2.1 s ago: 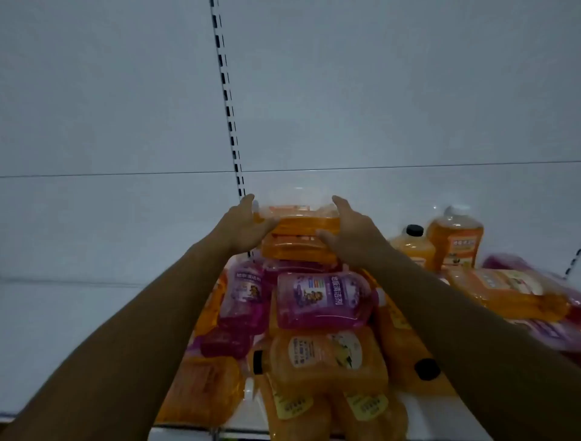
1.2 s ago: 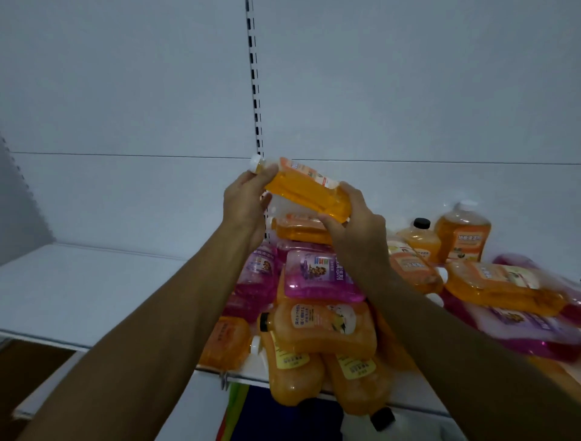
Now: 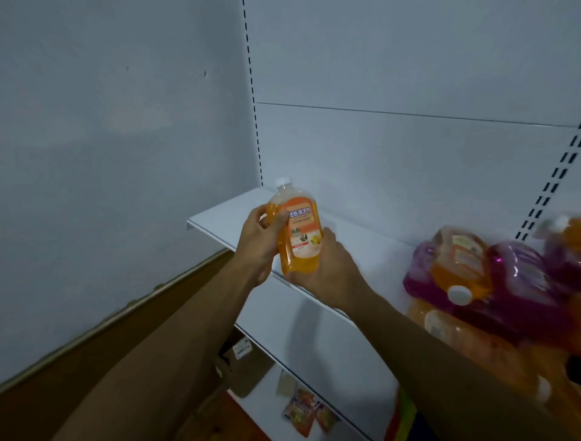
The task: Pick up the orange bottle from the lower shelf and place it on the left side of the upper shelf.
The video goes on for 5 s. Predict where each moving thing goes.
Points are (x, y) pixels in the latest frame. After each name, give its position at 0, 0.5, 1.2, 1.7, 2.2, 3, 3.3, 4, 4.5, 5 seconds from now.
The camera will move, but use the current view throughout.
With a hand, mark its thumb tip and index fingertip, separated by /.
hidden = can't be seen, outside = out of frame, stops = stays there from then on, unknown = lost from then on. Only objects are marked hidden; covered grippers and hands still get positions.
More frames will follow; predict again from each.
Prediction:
orange bottle with white cap: (296, 227) (286, 234) (274, 206) (266, 199) (278, 198) stops
orange bottle with white cap: outside outside outside outside outside outside outside (335, 202) (249, 213) (240, 210)
left hand: (284, 206)/(276, 203) (286, 215)/(278, 216) (268, 190)/(262, 190) (294, 188)/(286, 183) (445, 213)/(436, 199) outside/(570, 208) outside/(554, 197) (318, 210)/(297, 187) (238, 222)/(221, 204) (233, 216)/(215, 196)
right hand: (282, 268)/(314, 230) (278, 240)/(299, 220) (274, 200)/(286, 190) (304, 189)/(317, 177) (461, 198)/(479, 180) outside outside (354, 210)/(369, 189) (269, 219)/(274, 203) (259, 216)/(267, 200)

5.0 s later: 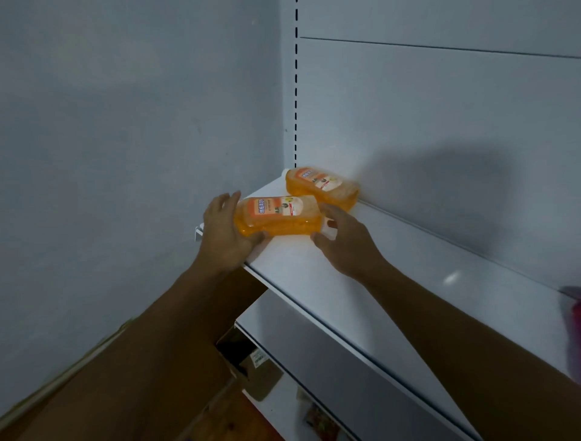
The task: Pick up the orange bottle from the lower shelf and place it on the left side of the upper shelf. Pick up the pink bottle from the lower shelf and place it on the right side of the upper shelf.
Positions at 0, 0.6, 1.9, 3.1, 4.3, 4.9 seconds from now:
orange bottle with white cap: outside outside outside (334, 256) (267, 229) (267, 229)
left hand: (269, 228)/(239, 193) (533, 317)/(511, 251) outside (321, 253)/(317, 265) (406, 257)/(389, 250) outside
right hand: (312, 231)/(321, 202) (569, 260)/outside outside (370, 314)/(385, 255) (444, 253)/(462, 219) outside

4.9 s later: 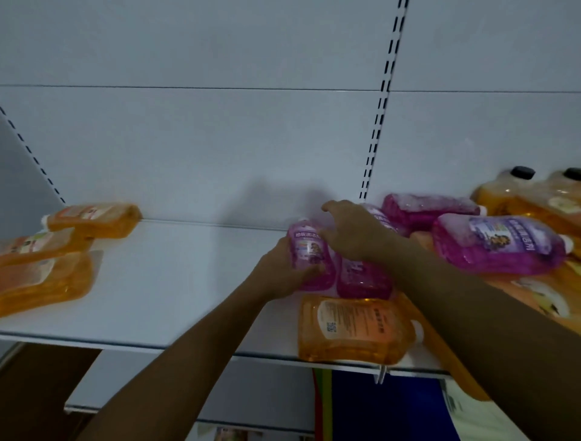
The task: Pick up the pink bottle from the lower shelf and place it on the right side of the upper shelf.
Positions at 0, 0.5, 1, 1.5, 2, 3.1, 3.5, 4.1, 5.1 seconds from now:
pink bottle with white cap: (310, 254) (306, 256) (290, 237) (331, 214) outside outside outside outside outside
left hand: (327, 268)/(310, 242) (311, 261)/(283, 239) (284, 254)/(286, 242) (341, 265)/(328, 227) outside outside outside outside outside
right hand: (316, 229)/(323, 208) (306, 244)/(309, 235) (303, 220)/(313, 212) (341, 186)/(355, 166) outside outside outside outside outside

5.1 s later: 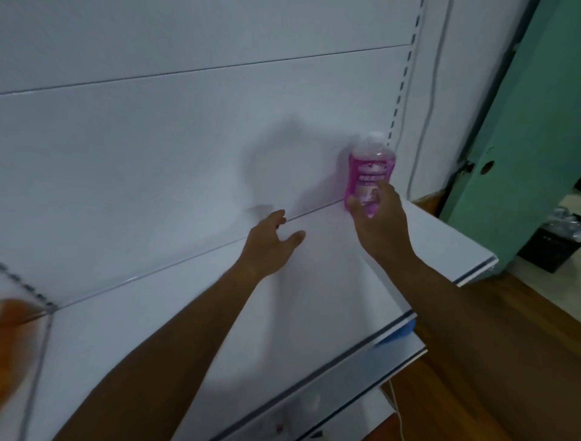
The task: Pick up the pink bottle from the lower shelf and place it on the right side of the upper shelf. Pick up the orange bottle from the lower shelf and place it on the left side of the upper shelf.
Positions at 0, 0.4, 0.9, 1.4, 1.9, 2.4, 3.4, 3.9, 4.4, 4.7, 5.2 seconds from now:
pink bottle with white cap: outside outside outside outside outside outside (397, 209) (408, 197) (421, 205) hidden hidden
left hand: (303, 232)/(282, 211) (148, 311)/(135, 278) outside outside outside outside (394, 190)/(381, 178) (407, 181)/(396, 162) (263, 230)/(247, 207) (63, 328)/(41, 298) outside
right hand: (348, 196)/(366, 182) (157, 284)/(182, 247) outside outside outside outside/(35, 249) (390, 241)/(394, 230) (395, 231)/(409, 227) (263, 261)/(270, 233) (71, 353)/(78, 302) outside

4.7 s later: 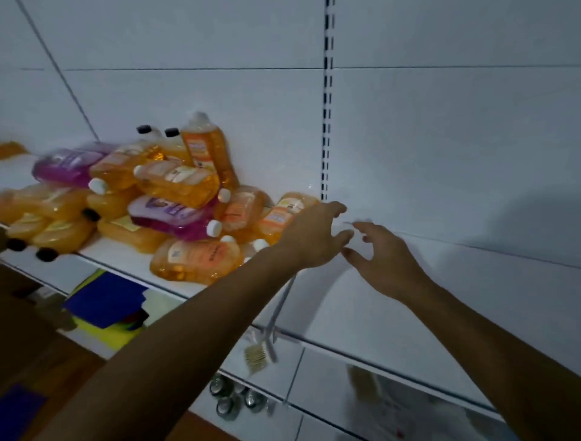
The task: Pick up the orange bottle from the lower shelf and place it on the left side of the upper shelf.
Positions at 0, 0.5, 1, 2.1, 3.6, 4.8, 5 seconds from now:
orange bottle with white cap: (178, 183) (178, 183) (177, 184) outside outside outside outside
left hand: (351, 229)/(344, 205) (183, 189)/(173, 168) (157, 174)/(140, 164) outside outside outside outside
right hand: (341, 247)/(352, 220) (192, 220)/(207, 198) (160, 197)/(191, 164) outside outside outside outside

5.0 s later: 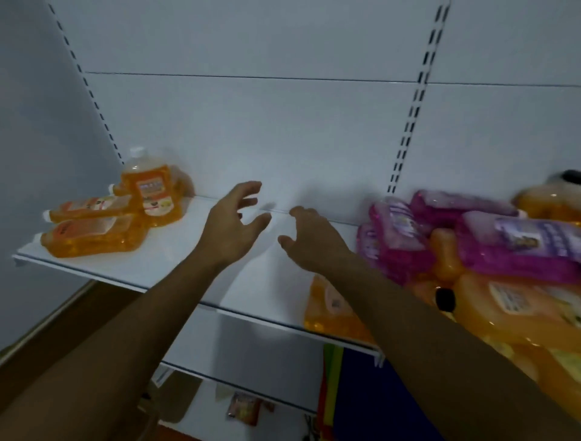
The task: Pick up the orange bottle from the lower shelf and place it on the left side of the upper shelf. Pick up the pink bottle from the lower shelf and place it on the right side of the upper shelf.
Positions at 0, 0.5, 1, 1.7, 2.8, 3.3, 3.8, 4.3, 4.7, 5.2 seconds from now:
orange bottle with white cap: (334, 311) (334, 311) (375, 319) (291, 265) (168, 227) (147, 215) (131, 216) (124, 220) (124, 220) hidden
left hand: (271, 211)/(260, 180) (393, 228)/(377, 210) (399, 311)/(386, 278) (296, 273)/(289, 252) (172, 246)/(157, 225) (154, 233)/(131, 215) (139, 235)/(104, 219) (271, 277)/(260, 252) (425, 326)/(396, 284) (509, 345)/(473, 286)
right hand: (277, 234)/(290, 211) (401, 235)/(412, 207) (392, 250)/(388, 232) (334, 225)/(342, 206) (164, 213)/(176, 191) (143, 203)/(154, 179) (135, 210)/(143, 184) (254, 225)/(269, 200) (406, 274)/(415, 228) outside

